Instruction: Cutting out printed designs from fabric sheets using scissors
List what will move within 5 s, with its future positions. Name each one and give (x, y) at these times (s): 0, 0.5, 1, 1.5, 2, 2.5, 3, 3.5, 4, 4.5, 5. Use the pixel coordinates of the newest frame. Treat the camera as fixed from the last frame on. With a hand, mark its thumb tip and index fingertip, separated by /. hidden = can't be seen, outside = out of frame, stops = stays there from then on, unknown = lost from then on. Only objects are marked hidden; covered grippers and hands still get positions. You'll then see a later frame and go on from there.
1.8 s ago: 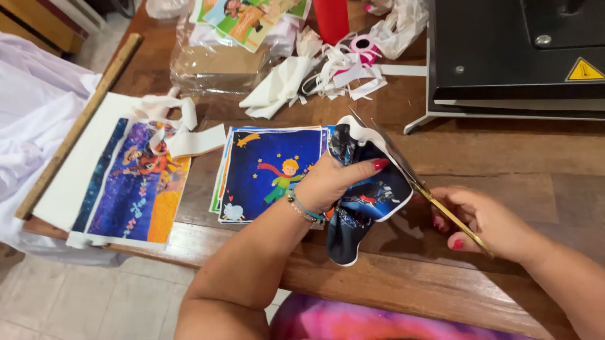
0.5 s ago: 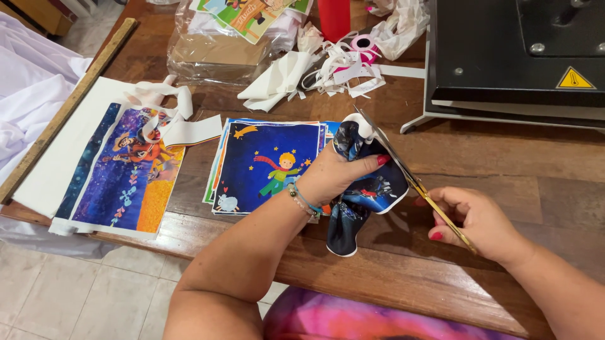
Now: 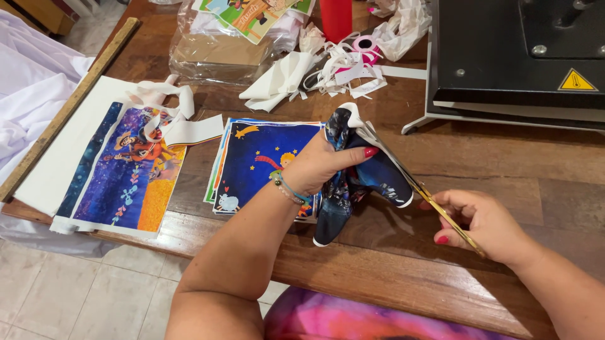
left hand: (374, 152)/(370, 146) (368, 149)/(363, 129) (370, 153)/(365, 132) (368, 151)/(362, 130) (363, 148)/(357, 138) (368, 151)/(363, 143) (363, 145)/(362, 132) (370, 151)/(367, 141) (365, 147)/(367, 125) (371, 150)/(371, 134) (370, 148)/(367, 130)
right hand: (433, 241)/(425, 207) (434, 240)/(427, 208) (437, 242)/(428, 205) (437, 241)/(436, 200) (440, 234)/(440, 198) (436, 235)/(439, 198) (442, 232)/(445, 199) (438, 235)/(442, 196) (442, 232)/(440, 198) (436, 228)/(436, 197) (433, 228)/(434, 195)

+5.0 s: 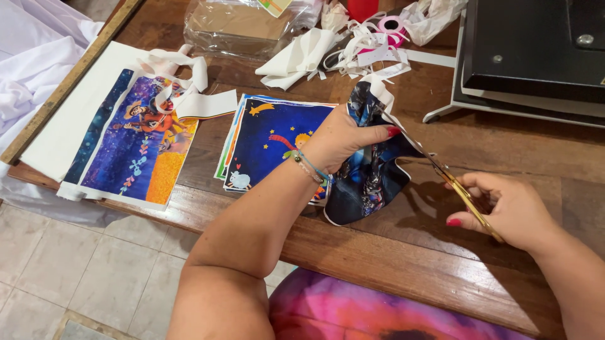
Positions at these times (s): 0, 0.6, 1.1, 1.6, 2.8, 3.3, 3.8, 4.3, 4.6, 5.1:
dark Transformers print fabric: (367, 163) (366, 162) (369, 164) (369, 163) (372, 167) (375, 171) (376, 171) (377, 172) (381, 175) (381, 174)
left hand: (397, 133)/(394, 114) (393, 126)/(383, 119) (395, 127)/(390, 111) (394, 126)/(392, 106) (399, 129)/(396, 121) (403, 134)/(399, 127) (405, 134)/(405, 128) (405, 138)/(403, 131) (410, 144)/(413, 127) (410, 142)/(414, 123)

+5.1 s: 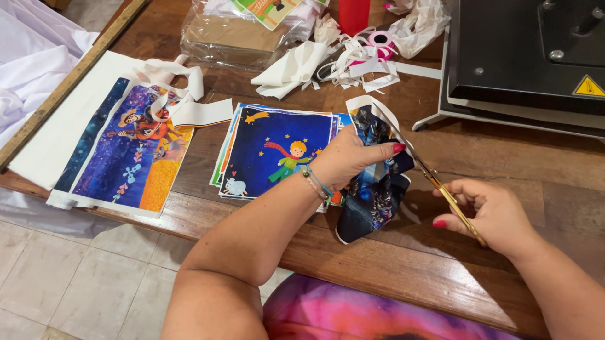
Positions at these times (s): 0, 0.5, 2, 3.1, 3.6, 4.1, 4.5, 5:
gold-handled scissors: (431, 178) (436, 181) (440, 187) (439, 186) (433, 186) (429, 183) (431, 183) (434, 184)
dark Transformers print fabric: (374, 179) (372, 175) (364, 180) (365, 180) (366, 183) (367, 188) stops
left hand: (402, 148)/(405, 131) (385, 130)/(384, 128) (382, 146)/(387, 137) (382, 146)/(384, 138) (387, 153)/(390, 144) (391, 156)/(393, 149) (392, 154)/(396, 147) (386, 143)/(393, 142)
right hand: (436, 223)/(436, 195) (441, 225)/(440, 198) (449, 233)/(447, 202) (447, 232)/(446, 202) (440, 231)/(439, 201) (434, 230)/(434, 198) (435, 229)/(435, 200) (440, 231)/(437, 198)

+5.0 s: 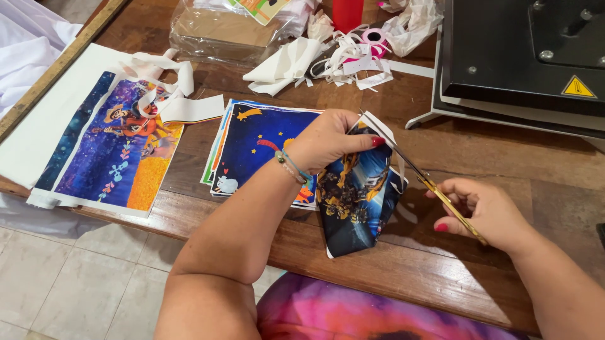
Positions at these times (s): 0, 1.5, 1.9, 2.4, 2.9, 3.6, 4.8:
gold-handled scissors: (427, 182) (431, 185) (428, 184) (425, 183) (423, 183) (466, 170) (456, 156)
dark Transformers print fabric: (357, 187) (359, 194) (357, 197) (359, 200) (359, 202) (373, 209) (387, 230)
left hand: (381, 141)/(388, 140) (381, 140)/(369, 152) (377, 148)/(375, 154) (384, 152)/(385, 155) (380, 157)/(382, 164) (374, 235)/(374, 241) (425, 188)/(437, 191)
right hand: (433, 229)/(430, 196) (435, 228)/(433, 198) (430, 227)/(431, 197) (429, 228)/(433, 196) (428, 228)/(432, 198) (478, 208)/(485, 175) (496, 239)/(497, 156)

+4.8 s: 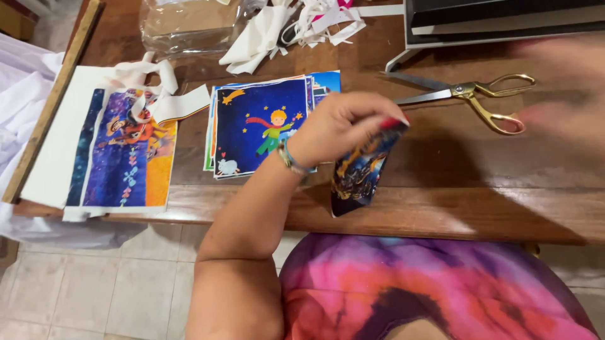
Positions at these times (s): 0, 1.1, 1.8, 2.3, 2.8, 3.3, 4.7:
dark Transformers print fabric: (361, 168) (283, 139) (271, 119) (267, 121) (272, 122) (266, 125) (278, 130)
fabric sheet with multiple cartoon prints: (125, 146) (125, 146) (125, 146) (125, 146) (125, 146) (125, 146) (104, 148)
left hand: (388, 120)/(400, 121) (228, 117)/(221, 96) (210, 116)/(214, 94) (202, 115)/(205, 92) (266, 117)/(255, 89) (271, 119)/(256, 90) (178, 79)/(159, 83)
right hand: (467, 154)/(457, 73) (341, 110)/(335, 87) (320, 88)/(322, 68) (317, 90)/(315, 68) (317, 87)/(317, 65) (285, 140)/(277, 97) (285, 155)/(277, 111)

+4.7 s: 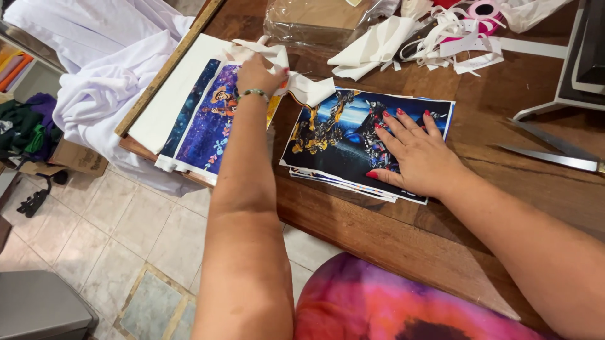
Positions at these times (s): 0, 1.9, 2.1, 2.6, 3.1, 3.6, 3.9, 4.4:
gold-handled scissors: (577, 161) (577, 161) (577, 161) (577, 161) (577, 161) (577, 161) (577, 161) (596, 162)
fabric sheet with multiple cartoon prints: (210, 115) (280, 162) (310, 254) (349, 231) (375, 242) (397, 234) (389, 224) (403, 220)
left hand: (288, 69)/(270, 68) (304, 76)/(321, 65) (424, 222)/(465, 228) (428, 234)/(434, 212) (536, 246)/(552, 258) (507, 101)/(520, 109) (495, 146)/(482, 142) (503, 185)/(485, 176)

